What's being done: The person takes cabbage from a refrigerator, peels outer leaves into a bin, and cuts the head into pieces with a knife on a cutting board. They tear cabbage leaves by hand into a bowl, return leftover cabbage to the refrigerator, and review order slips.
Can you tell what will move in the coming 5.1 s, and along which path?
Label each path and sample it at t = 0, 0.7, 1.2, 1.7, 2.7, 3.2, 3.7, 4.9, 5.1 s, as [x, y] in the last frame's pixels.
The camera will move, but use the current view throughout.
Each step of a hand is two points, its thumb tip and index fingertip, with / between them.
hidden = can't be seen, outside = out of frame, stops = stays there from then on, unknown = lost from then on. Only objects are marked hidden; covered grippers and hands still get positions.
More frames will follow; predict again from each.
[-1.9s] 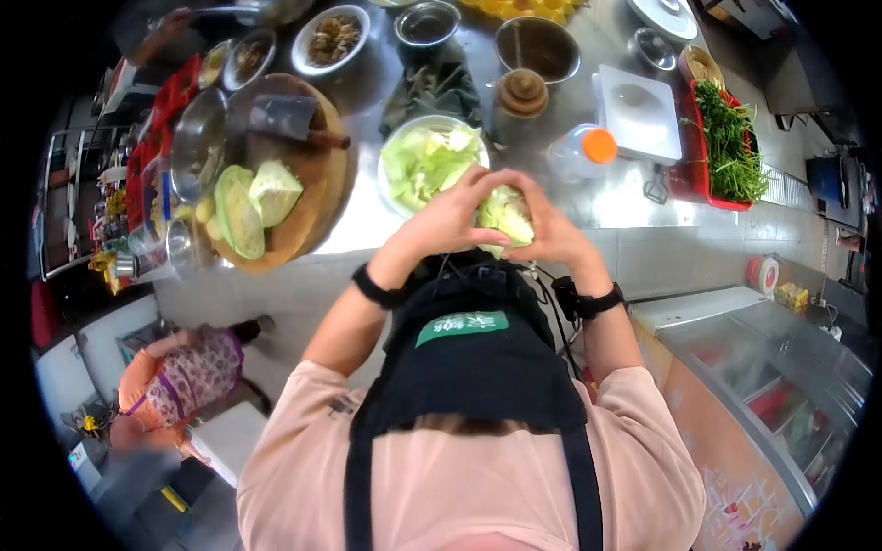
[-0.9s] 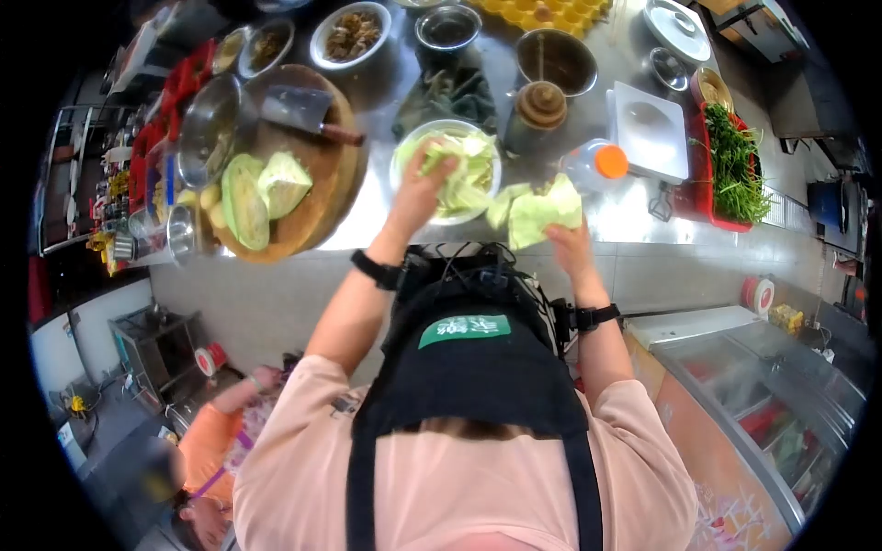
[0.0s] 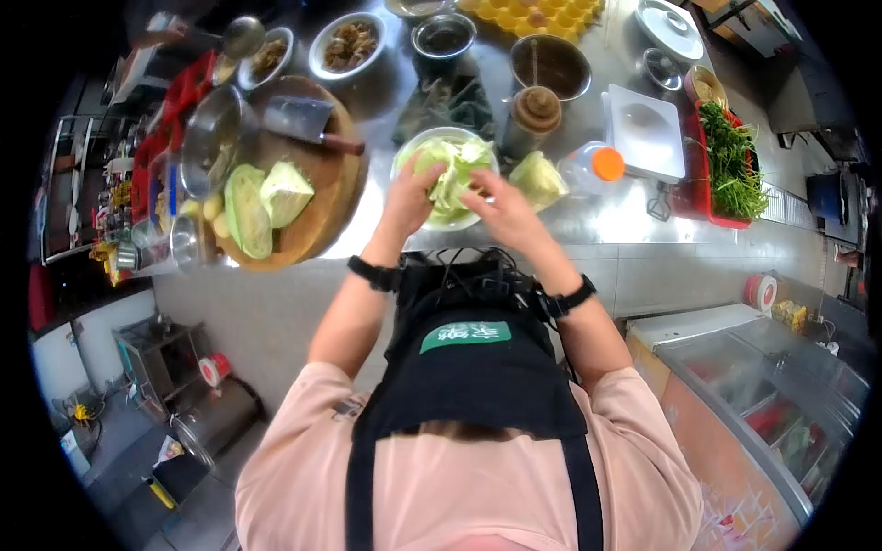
white bowl of torn cabbage leaves: [445, 178] [447, 178] [443, 178] [426, 174] [418, 116] [400, 97] [374, 95] [388, 96] [388, 96]
large green cabbage half: [247, 211] [247, 211] [247, 211] [247, 211] [235, 210] [247, 210] [251, 209] [354, 251] [528, 307]
pale cut cabbage wedge: [285, 193] [285, 193] [285, 193] [285, 193] [285, 193] [285, 193] [285, 193] [431, 242] [660, 343]
left hand: [439, 168]/[438, 151] [443, 176]/[425, 141] [451, 204]/[442, 155] [387, 212]/[363, 154] [219, 212]/[208, 196] [239, 219]/[218, 204] [236, 214]/[220, 201] [316, 259]/[333, 222] [507, 335]/[525, 275]
right hand: [468, 197]/[481, 175] [482, 201]/[493, 179] [468, 208]/[472, 189] [447, 208]/[452, 186] [412, 143]/[420, 126] [400, 112]/[403, 101] [344, 145]/[365, 124] [443, 268]/[462, 215] [658, 380]/[675, 341]

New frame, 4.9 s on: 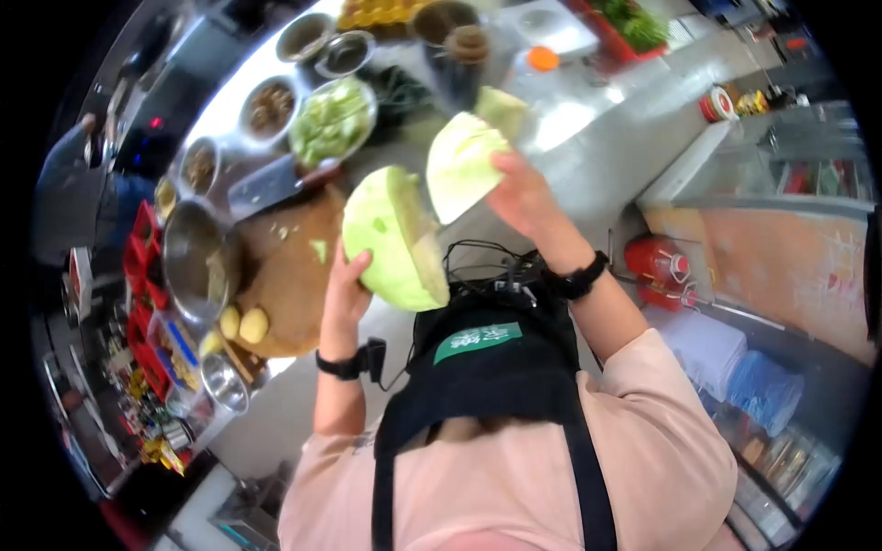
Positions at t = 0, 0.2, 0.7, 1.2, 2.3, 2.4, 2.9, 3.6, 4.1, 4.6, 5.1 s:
large green cabbage half: [394, 240] [574, 180] [738, 128] [774, 92] [759, 39] [754, 30] [740, 18] [776, 128] [767, 170] [768, 162] [768, 162]
pale cut cabbage wedge: [464, 164] [674, 134] [762, 131] [789, 106] [774, 83] [767, 68] [750, 36] [768, 164] hidden hidden hidden
glass refrigerator door: hidden hidden hidden [821, 110] [817, 93] [819, 86] [808, 64] [767, 90] stops
left hand: [370, 253]/[362, 223] [575, 188]/[549, 151] [752, 129]/[733, 110] [781, 89]/[768, 75] [764, 33]/[766, 44] [759, 25]/[762, 37] [746, 18]/[749, 28] [780, 126]/[780, 129] [771, 172]/[770, 174] [757, 104]/[755, 116] [724, 91]/[720, 105]
right hand: [494, 161]/[476, 124] [696, 155]/[682, 126] [772, 138]/[764, 130] [794, 106]/[789, 104] [773, 73]/[785, 87] [767, 61]/[777, 71] [755, 39]/[762, 42] [776, 156]/[770, 167] [766, 148]/[762, 151] [743, 73]/[738, 77] [709, 33]/[706, 38]

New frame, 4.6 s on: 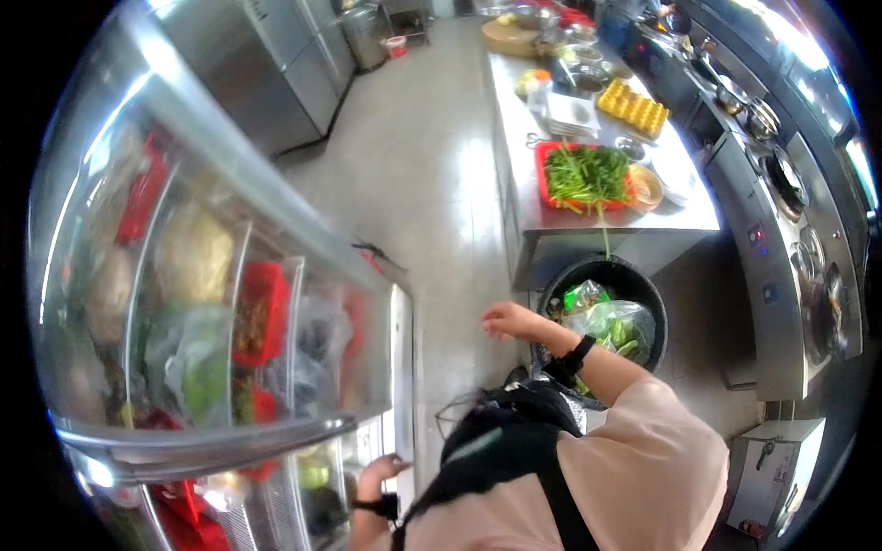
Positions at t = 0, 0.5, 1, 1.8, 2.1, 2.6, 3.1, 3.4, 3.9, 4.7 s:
small pale cabbage chunk: [525, 85] [525, 85] [525, 85] [504, 61] [537, 169] [505, 458] [336, 463] [330, 465] [337, 452] [337, 452]
glass refrigerator door: outside outside outside outside outside outside outside outside outside [331, 527]
left hand: [409, 461]/[396, 455] [482, 168]/[471, 157] [520, 84]/[511, 70] [501, 60]/[506, 60] [523, 159]/[559, 168] [519, 434]/[545, 466] outside outside outside outside
right hand: [485, 330]/[482, 326] [566, 254]/[560, 255] [561, 230]/[561, 233] [510, 276]/[513, 284] [525, 239]/[550, 250] [492, 471]/[510, 465] [326, 463]/[327, 464] [318, 470]/[326, 457] outside outside

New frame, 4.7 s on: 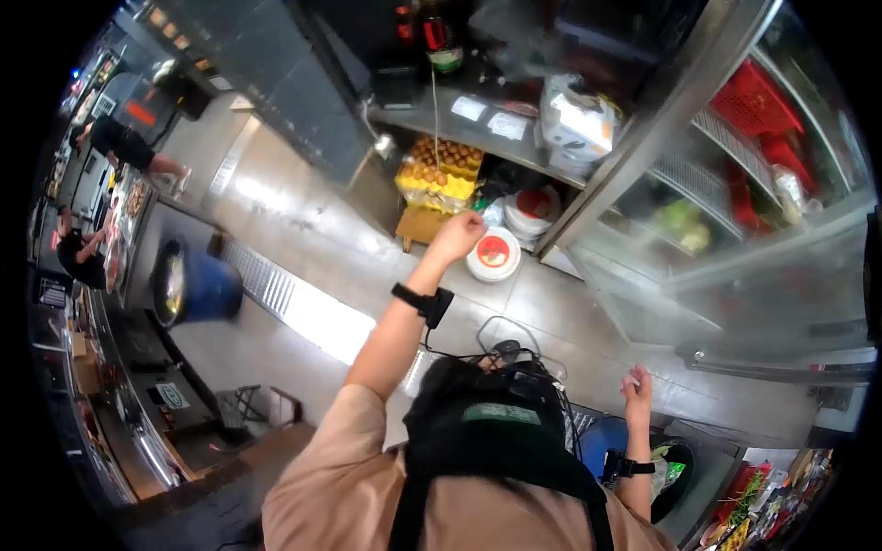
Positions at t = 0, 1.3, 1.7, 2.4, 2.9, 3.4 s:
glass refrigerator door: [717, 227] [698, 212] stops
white paper order slip: [469, 107] [584, 356] outside outside hidden hidden
white paper order slip: [506, 125] [582, 351] outside outside hidden hidden
left hand: [487, 230]/[481, 224] [575, 329]/[592, 308] outside outside outside outside
right hand: [626, 381]/[635, 368] [427, 531]/[430, 529] outside outside outside outside

